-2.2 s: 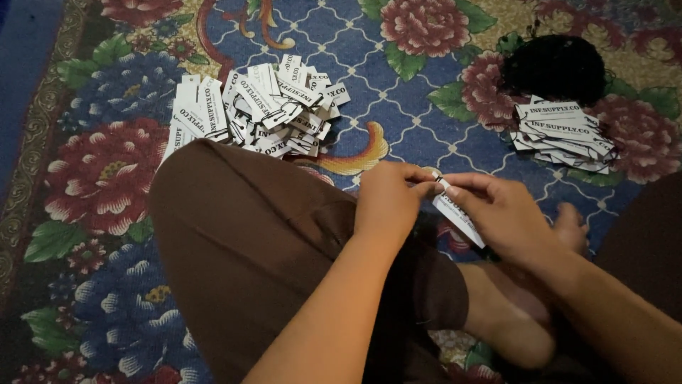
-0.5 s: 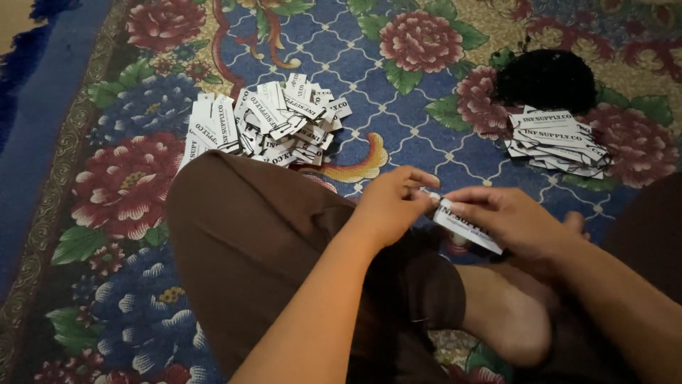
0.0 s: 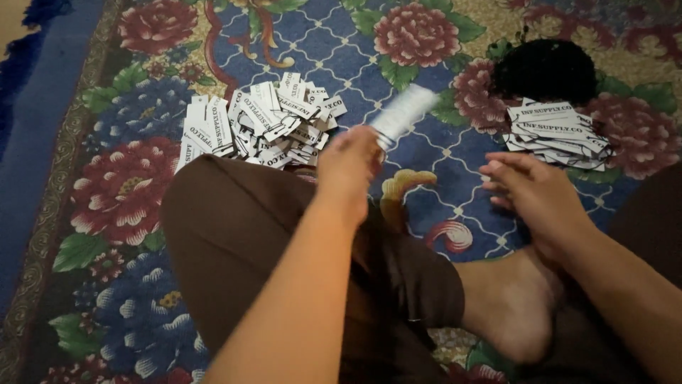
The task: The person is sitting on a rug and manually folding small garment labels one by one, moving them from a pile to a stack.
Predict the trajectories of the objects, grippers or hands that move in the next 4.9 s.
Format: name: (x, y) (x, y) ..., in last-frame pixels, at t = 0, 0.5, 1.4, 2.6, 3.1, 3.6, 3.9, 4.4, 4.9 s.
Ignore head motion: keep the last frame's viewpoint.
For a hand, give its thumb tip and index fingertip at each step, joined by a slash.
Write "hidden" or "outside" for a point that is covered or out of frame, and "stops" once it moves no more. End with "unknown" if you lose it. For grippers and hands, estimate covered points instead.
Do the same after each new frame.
white garment label: hidden hidden (528, 116) (522, 106) (468, 177) (424, 179) (425, 183) (424, 195) (437, 207)
left hand: (362, 133)/(366, 132) (310, 120)/(290, 114) (339, 141)/(331, 122) (426, 162)/(417, 126) (450, 188)/(451, 188) (403, 168)/(392, 161) (397, 160)/(395, 163) (399, 169)/(401, 166) (419, 177)/(418, 175)
right hand: (497, 169)/(487, 159) (486, 179)/(478, 171) (539, 133)/(524, 108) (509, 127)/(527, 93) (458, 189)/(461, 160) (455, 190)/(443, 177) (448, 187)/(442, 179) (445, 201)/(439, 190) (452, 162)/(446, 160)

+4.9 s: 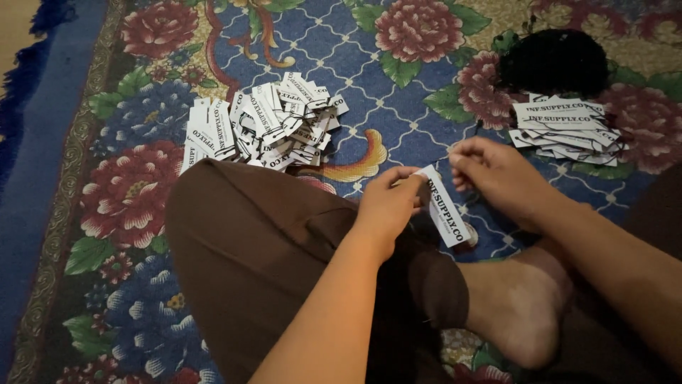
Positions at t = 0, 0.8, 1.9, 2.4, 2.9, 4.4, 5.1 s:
white garment label: (442, 206) (441, 204) (455, 217) (447, 220) (446, 215) (485, 198) (490, 195)
thin black tag string: (445, 149) (472, 156) (460, 160) (458, 164) (441, 181) (461, 173) (458, 170)
left hand: (422, 175)/(422, 173) (423, 172)/(426, 170) (437, 185)/(433, 180) (430, 193)/(430, 188) (422, 179)/(423, 180) (426, 145)/(432, 149) (446, 183)/(452, 187)
right hand: (457, 159)/(452, 157) (464, 199)/(464, 191) (453, 179)/(438, 186) (445, 192)/(436, 190) (440, 187)/(437, 181) (475, 176)/(472, 173) (478, 164)/(466, 166)

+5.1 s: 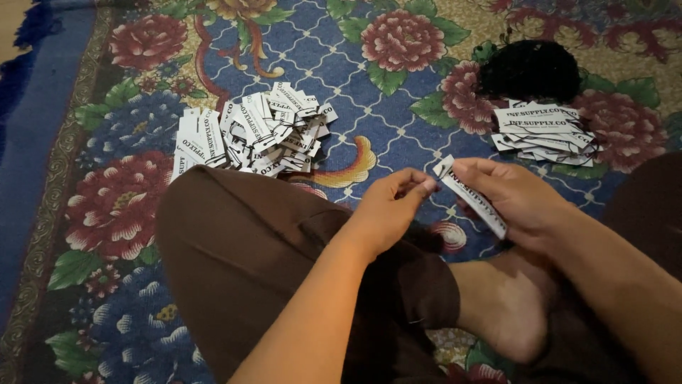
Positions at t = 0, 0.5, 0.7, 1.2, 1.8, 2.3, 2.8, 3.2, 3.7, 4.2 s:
white garment label: (471, 197) (477, 243) (469, 246) (472, 188) (472, 251) (458, 235) (450, 218) (448, 213) (450, 217) (275, 108)
thin black tag string: (440, 174) (437, 236) (437, 241) (446, 166) (442, 247) (432, 219) (423, 196) (424, 200) hidden hidden
left hand: (430, 187)/(436, 191) (416, 227)/(430, 232) (427, 221)/(420, 234) (431, 192)/(432, 195) (436, 232)/(427, 241) (434, 209)/(428, 211) (427, 192)/(419, 191) (419, 194)/(419, 189) (420, 212)/(419, 202) (281, 122)/(278, 125)
right hand: (458, 168)/(447, 170) (453, 235)/(445, 240) (449, 243)/(451, 241) (468, 165)/(460, 163) (451, 243)/(434, 224) (445, 225)/(434, 195) (438, 198)/(434, 169) (438, 201)/(426, 164) (447, 198)/(441, 169) (477, 182)/(476, 164)

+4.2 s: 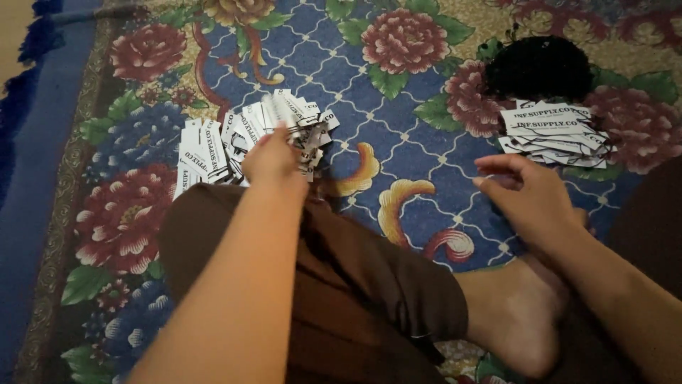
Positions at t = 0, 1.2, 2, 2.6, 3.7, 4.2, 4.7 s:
white garment label: (273, 115) (256, 129) stops
white garment label: hidden (523, 121) (513, 131) (479, 182) (471, 200) (464, 211) (468, 204)
left hand: (279, 129)/(276, 132) (335, 157)/(330, 122) (412, 166)/(397, 149) (399, 175)/(416, 182) (418, 190)/(427, 202) (428, 201)/(433, 200) (426, 196)/(432, 196)
right hand: (480, 188)/(480, 168) (527, 145)/(522, 124) (515, 115)/(514, 103) (482, 156)/(468, 156) (468, 182)/(450, 182) (460, 197)/(462, 193) (463, 181)/(446, 184)

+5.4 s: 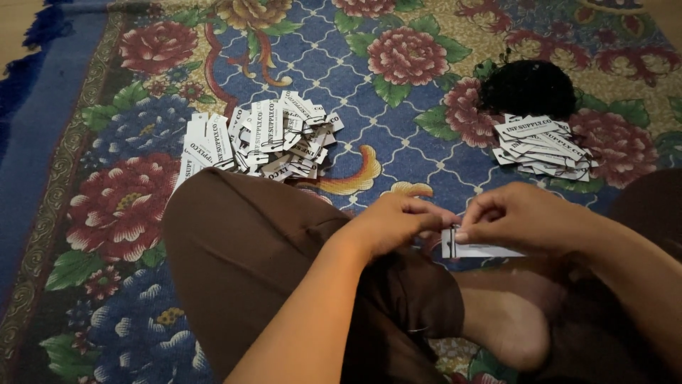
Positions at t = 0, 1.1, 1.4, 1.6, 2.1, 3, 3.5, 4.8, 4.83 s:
left hand: (444, 225)/(450, 223) (255, 140)/(250, 145) (260, 146)/(257, 148) (252, 122)/(252, 133) (179, 133)/(208, 128) (196, 147)/(194, 157) (191, 139)/(194, 136) (293, 108)/(302, 115) (302, 111)/(310, 115)
right hand: (464, 240)/(469, 245) (495, 178)/(484, 171) (495, 177)/(485, 168) (493, 178)/(484, 170) (499, 179)/(488, 170) (501, 179)/(494, 168) (502, 177)/(495, 167) (543, 117)/(551, 111) (544, 115)/(551, 108)

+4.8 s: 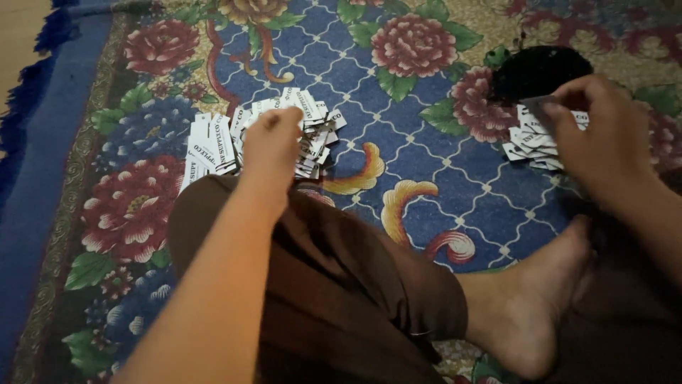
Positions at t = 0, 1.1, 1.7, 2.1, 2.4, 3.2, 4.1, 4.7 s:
white garment label: (543, 110) (497, 201) (475, 244) (461, 206) (477, 202) (450, 226) (477, 202) (476, 220)
left hand: (298, 116)/(307, 119) (412, 185)/(424, 188) (431, 219)/(436, 223) (434, 201)/(433, 208) (425, 201)/(433, 208) (433, 207)/(430, 211) (430, 199)/(435, 199) (422, 207)/(426, 213)
right hand: (558, 111)/(566, 103) (495, 177)/(488, 165) (455, 237)/(442, 228) (456, 196)/(460, 187) (481, 174)/(465, 169) (446, 217)/(448, 216) (484, 174)/(463, 173) (468, 199)/(453, 200)

